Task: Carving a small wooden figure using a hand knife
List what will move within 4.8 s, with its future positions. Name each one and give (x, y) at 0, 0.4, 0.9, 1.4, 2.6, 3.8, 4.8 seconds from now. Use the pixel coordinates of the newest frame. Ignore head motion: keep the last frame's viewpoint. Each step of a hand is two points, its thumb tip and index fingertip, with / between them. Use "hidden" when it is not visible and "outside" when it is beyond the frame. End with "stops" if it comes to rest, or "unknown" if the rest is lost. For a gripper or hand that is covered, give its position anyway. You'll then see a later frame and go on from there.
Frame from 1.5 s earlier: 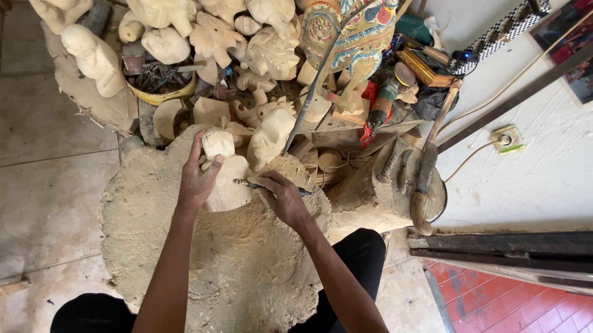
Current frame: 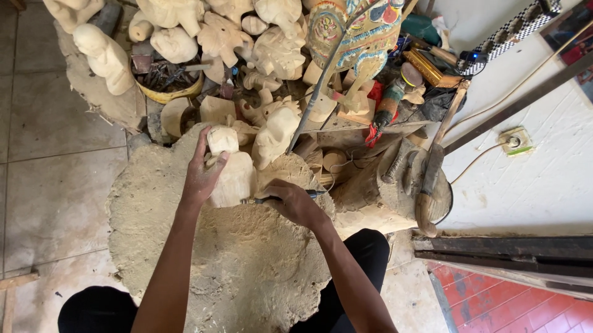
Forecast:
dark-handled carving tool: (276, 197) (267, 184) (267, 189) (269, 198) (273, 187) (267, 186) (262, 183)
left hand: (228, 151)/(209, 123) (228, 152)/(209, 124) (227, 152)/(208, 124) (227, 151)/(209, 123) (227, 151)/(208, 124) (227, 156)/(209, 126) (230, 162)/(196, 136)
right hand: (262, 203)/(261, 200) (251, 187)/(249, 183) (251, 191)/(250, 189) (256, 203)/(253, 200) (262, 190)/(260, 183) (261, 182)/(260, 179) (259, 183)/(259, 177)

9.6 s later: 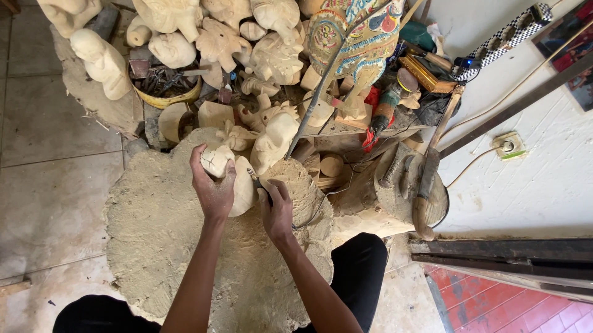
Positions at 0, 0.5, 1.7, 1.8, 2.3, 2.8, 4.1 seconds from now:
dark-handled carving tool: (258, 187) (259, 187) (276, 182) (277, 182) (263, 187) stops
right hand: (260, 189)/(259, 184) (261, 189)/(260, 184) (270, 183)/(271, 175) (269, 183)/(269, 174) (261, 187)/(260, 183) (260, 188)/(262, 184) (263, 202)/(268, 189)

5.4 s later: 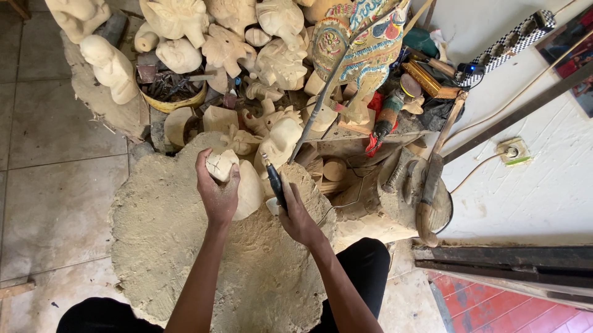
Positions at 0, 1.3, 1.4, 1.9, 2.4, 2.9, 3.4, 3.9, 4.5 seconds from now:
dark-handled carving tool: (274, 182) (268, 193) (268, 192) (266, 194) (267, 193) (265, 193) (265, 192) (271, 191) (265, 189)
right hand: (281, 210)/(282, 176) (268, 201)/(267, 187) (267, 202)/(266, 189) (266, 202)/(265, 190) (267, 201)/(267, 190) (268, 201)/(267, 188) (268, 202)/(267, 189) (269, 200)/(270, 186) (267, 195)/(264, 186)

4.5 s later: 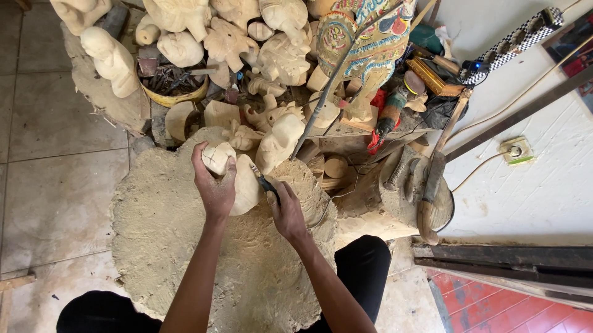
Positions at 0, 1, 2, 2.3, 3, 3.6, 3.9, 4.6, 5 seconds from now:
right hand: (269, 192)/(265, 183) (266, 192)/(262, 179) (264, 194)/(260, 182) (264, 194)/(260, 183) (265, 189)/(262, 179) (263, 186)/(260, 174) (266, 179)/(260, 166) (264, 189)/(258, 175) (266, 189)/(260, 177)

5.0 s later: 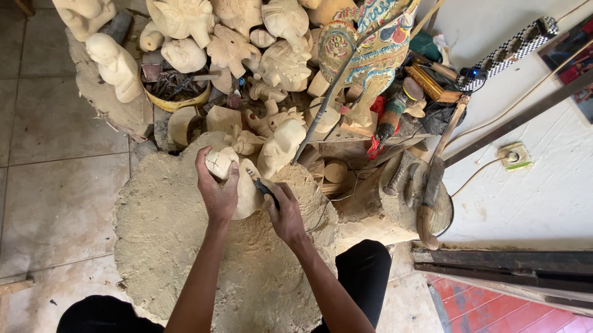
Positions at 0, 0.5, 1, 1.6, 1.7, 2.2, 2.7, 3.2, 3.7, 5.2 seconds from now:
left hand: (237, 164)/(210, 147) (237, 163)/(209, 147) (235, 162)/(209, 146) (237, 162)/(209, 146) (236, 163)/(208, 146) (236, 163)/(209, 146) (236, 163)/(208, 146) (235, 163)/(208, 146) (219, 154)/(196, 141) (227, 158)/(206, 141)
right hand: (269, 193)/(263, 181) (267, 197)/(262, 188) (266, 201)/(262, 189) (270, 195)/(266, 186) (271, 194)/(267, 185) (269, 197)/(266, 187) (263, 203)/(259, 193) (266, 202)/(261, 187) (267, 203)/(263, 190) (260, 200)/(258, 191)

